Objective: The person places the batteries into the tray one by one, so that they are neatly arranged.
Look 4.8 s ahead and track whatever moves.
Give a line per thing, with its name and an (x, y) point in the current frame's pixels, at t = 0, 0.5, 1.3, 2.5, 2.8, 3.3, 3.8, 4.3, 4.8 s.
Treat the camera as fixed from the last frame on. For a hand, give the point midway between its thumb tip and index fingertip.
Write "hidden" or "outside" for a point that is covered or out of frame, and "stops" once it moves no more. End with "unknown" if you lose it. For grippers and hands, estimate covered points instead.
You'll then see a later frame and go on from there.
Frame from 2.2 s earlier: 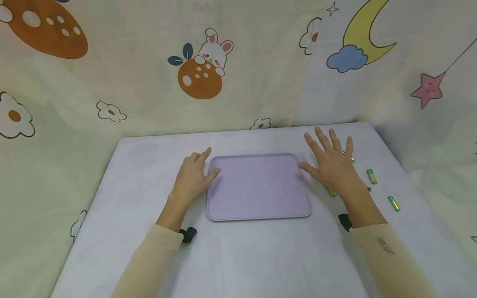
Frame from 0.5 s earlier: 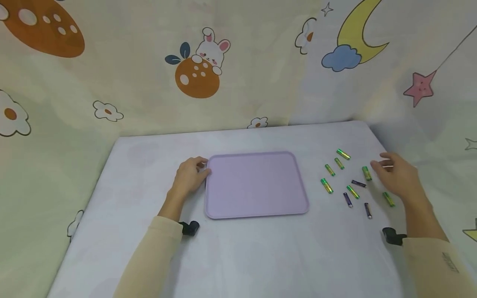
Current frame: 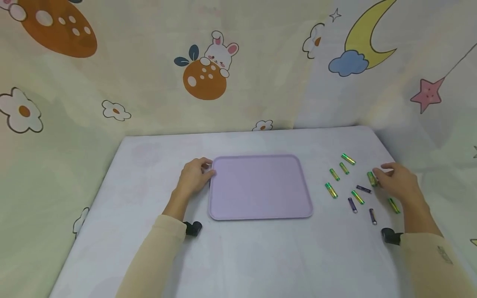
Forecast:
green and gold AA battery: (372, 179) (371, 179) (356, 171) (310, 167) (297, 166) (275, 173) (259, 176) (243, 181) (226, 186)
right hand: (385, 169) (377, 178) (359, 168) (313, 164) (298, 165) (277, 171) (260, 175) (243, 180) (226, 185)

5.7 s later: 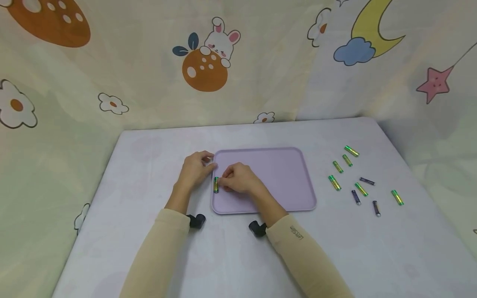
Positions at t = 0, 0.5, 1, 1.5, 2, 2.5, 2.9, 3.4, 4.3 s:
right hand: (221, 182) (224, 185) (232, 182) (248, 177) (272, 172) (291, 171) (312, 167) (333, 170) (339, 177)

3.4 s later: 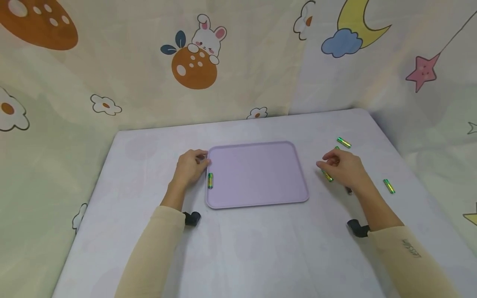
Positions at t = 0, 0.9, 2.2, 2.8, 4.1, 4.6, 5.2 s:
green and gold AA battery: (327, 175) (327, 174) (324, 166) (305, 163) (261, 167) (246, 169) (224, 175)
right hand: (323, 162) (330, 169) (325, 163) (307, 160) (262, 165) (247, 167) (223, 172)

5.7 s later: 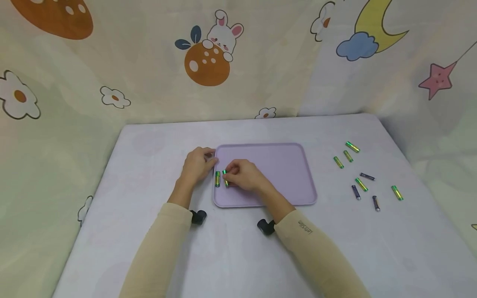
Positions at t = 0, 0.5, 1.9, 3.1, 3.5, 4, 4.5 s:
right hand: (226, 176) (225, 177) (253, 168) (317, 141) (338, 133) (350, 133) (360, 141)

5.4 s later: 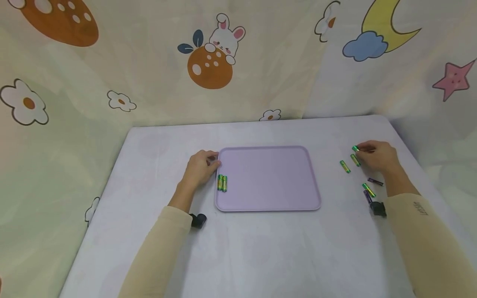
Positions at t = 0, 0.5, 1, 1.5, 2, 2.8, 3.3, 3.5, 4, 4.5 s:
green and gold AA battery: (358, 151) (357, 151) (342, 146) (314, 152) (296, 158) (264, 175) (244, 185) (240, 186) (236, 185) (233, 184)
right hand: (364, 150) (363, 150) (344, 143) (317, 150) (298, 156) (265, 172) (246, 184) (241, 185) (237, 183) (235, 183)

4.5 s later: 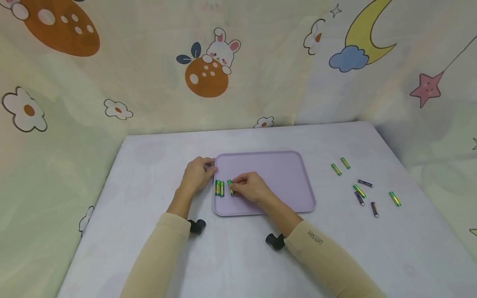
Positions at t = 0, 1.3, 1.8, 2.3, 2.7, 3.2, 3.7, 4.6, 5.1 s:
right hand: (232, 187) (249, 189) (265, 184) (283, 177) (300, 174) (316, 175) (341, 178) (389, 180) (401, 191)

